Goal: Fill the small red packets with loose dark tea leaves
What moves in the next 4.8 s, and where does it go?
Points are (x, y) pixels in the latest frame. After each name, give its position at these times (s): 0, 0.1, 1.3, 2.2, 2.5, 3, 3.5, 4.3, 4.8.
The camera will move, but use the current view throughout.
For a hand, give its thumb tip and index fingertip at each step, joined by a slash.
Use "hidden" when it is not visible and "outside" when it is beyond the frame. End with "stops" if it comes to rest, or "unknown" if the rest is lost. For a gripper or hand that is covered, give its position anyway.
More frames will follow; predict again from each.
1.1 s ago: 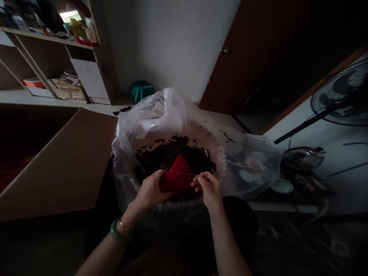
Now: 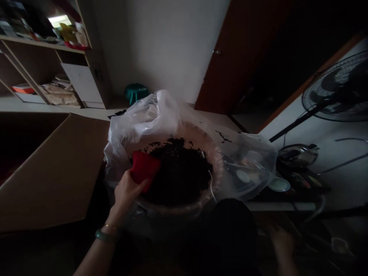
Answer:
small red packet with gold label: hidden hidden (150, 179) (168, 172) (168, 174) (168, 179) (165, 177) (161, 166) (166, 166)
left hand: (148, 178)/(136, 172) (151, 180)/(138, 170) (147, 174)/(151, 170) (164, 175)/(167, 165) (164, 175)/(169, 169) (169, 181)/(171, 169) (164, 179)/(168, 170) (164, 168)/(162, 152) (170, 171)/(170, 159)
right hand: (269, 217)/(270, 225) (273, 210)/(273, 216) (158, 182)/(153, 183) (175, 170)/(174, 173) (168, 175)/(167, 173) (170, 172)/(165, 177) unknown

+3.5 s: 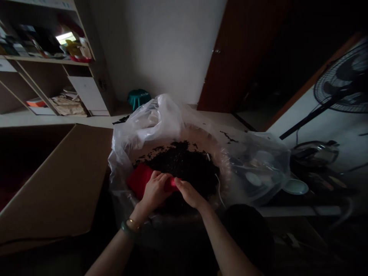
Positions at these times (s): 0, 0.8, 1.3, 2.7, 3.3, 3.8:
small red packet with gold label: (169, 185) (164, 173) (170, 173) (168, 176) (166, 170) (166, 172)
left hand: (169, 187)/(172, 177) (168, 175)/(165, 159) (175, 178)/(174, 165) (166, 169)/(169, 168) (172, 177)/(166, 157) (171, 175)/(166, 164)

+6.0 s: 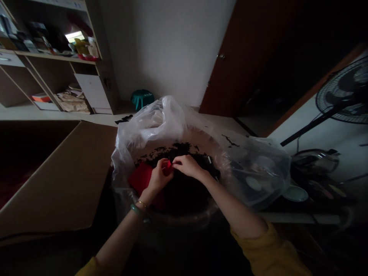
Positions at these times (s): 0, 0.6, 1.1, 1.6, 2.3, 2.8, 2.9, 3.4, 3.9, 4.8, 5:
small red packet with gold label: (167, 169) (171, 167) (174, 172) (173, 170) (173, 170) (174, 171) (171, 169) (176, 172) (175, 176) (176, 172) (176, 172)
left hand: (172, 172)/(168, 160) (177, 175)/(173, 165) (178, 185)/(175, 167) (178, 181)/(174, 167) (181, 179)/(176, 169) (179, 181)/(175, 170) (177, 179)/(173, 169) (180, 175)/(178, 167) (176, 166)/(175, 168) (182, 172)/(177, 166) (183, 172)/(179, 166)
right hand: (173, 164)/(171, 165) (171, 168)/(175, 169) (182, 171)/(174, 169) (184, 162)/(182, 159) (173, 166)/(179, 171) (181, 168)/(182, 165) (184, 163)/(184, 160) (174, 168)/(181, 171) (178, 166)/(184, 168) (181, 165)/(185, 162) (182, 164)/(183, 164)

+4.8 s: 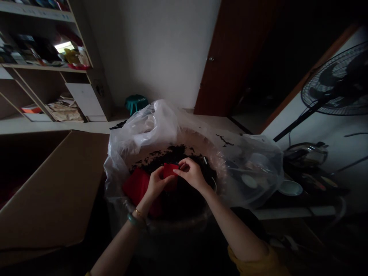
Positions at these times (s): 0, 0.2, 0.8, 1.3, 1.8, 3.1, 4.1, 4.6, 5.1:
small red packet with gold label: (170, 176) (170, 176) (168, 182) (168, 183) (163, 184) (165, 187) (167, 186) (173, 186) (117, 148)
black handheld heat sealer with white cord: (208, 166) (208, 166) (208, 166) (207, 164) (180, 163) (174, 172) (183, 159) (179, 160) (184, 155)
left hand: (175, 176)/(171, 170) (176, 176)/(172, 169) (178, 178)/(175, 177) (176, 178)/(174, 179) (173, 178)/(170, 179) (175, 179)/(172, 181) (171, 169)/(172, 170) (172, 174)/(173, 174) (109, 164)/(119, 159)
right hand: (174, 168)/(178, 165) (175, 168)/(176, 168) (174, 168)/(174, 170) (204, 168)/(207, 161) (181, 168)/(180, 160) (176, 175)/(173, 169) (181, 163)/(181, 161) (177, 171)/(178, 162) (182, 160)/(185, 160)

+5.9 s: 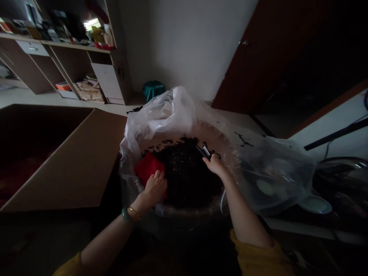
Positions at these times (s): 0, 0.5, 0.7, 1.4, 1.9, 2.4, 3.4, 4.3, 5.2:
small red packet with gold label: hidden (163, 169) (166, 169) (167, 158) (178, 162) (178, 164) (179, 165) (177, 167) (165, 160)
left hand: (162, 198)/(164, 186) (168, 174)/(167, 178) (169, 167)/(171, 168) (179, 171)/(184, 165) (177, 169)/(180, 156) (171, 168)/(177, 158) (177, 170)/(181, 158) (175, 173)/(181, 159) (168, 164)/(166, 153)
right hand: (203, 158)/(208, 159) (198, 163)/(200, 161) (179, 171)/(172, 169) (183, 163)/(182, 165) (179, 164)/(180, 160) (182, 159)/(180, 162) (181, 164)/(176, 167) (185, 158)/(171, 162) (170, 184)/(167, 165)

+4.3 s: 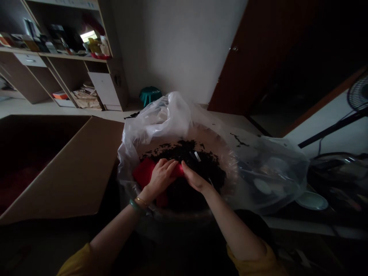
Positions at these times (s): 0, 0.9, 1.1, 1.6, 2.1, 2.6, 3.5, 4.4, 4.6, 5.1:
small red packet with gold label: (175, 170) (163, 164) (162, 163) (163, 163) (172, 160) (172, 161) (167, 164) (160, 165) (162, 165) (169, 164)
left hand: (174, 176)/(178, 162) (166, 168)/(164, 157) (166, 167)/(163, 157) (168, 166)/(165, 156) (175, 166)/(171, 155) (175, 166)/(171, 156) (172, 169)/(168, 158) (167, 167)/(161, 162) (169, 168)/(163, 159) (174, 169)/(169, 158)
right hand: (182, 160)/(169, 165) (169, 187)/(165, 169) (167, 182)/(165, 167) (172, 177)/(169, 168) (179, 156)/(176, 151) (175, 157)/(170, 146) (175, 168)/(170, 161) (169, 165)/(169, 159) (177, 163)/(174, 159) (177, 161)/(169, 150)

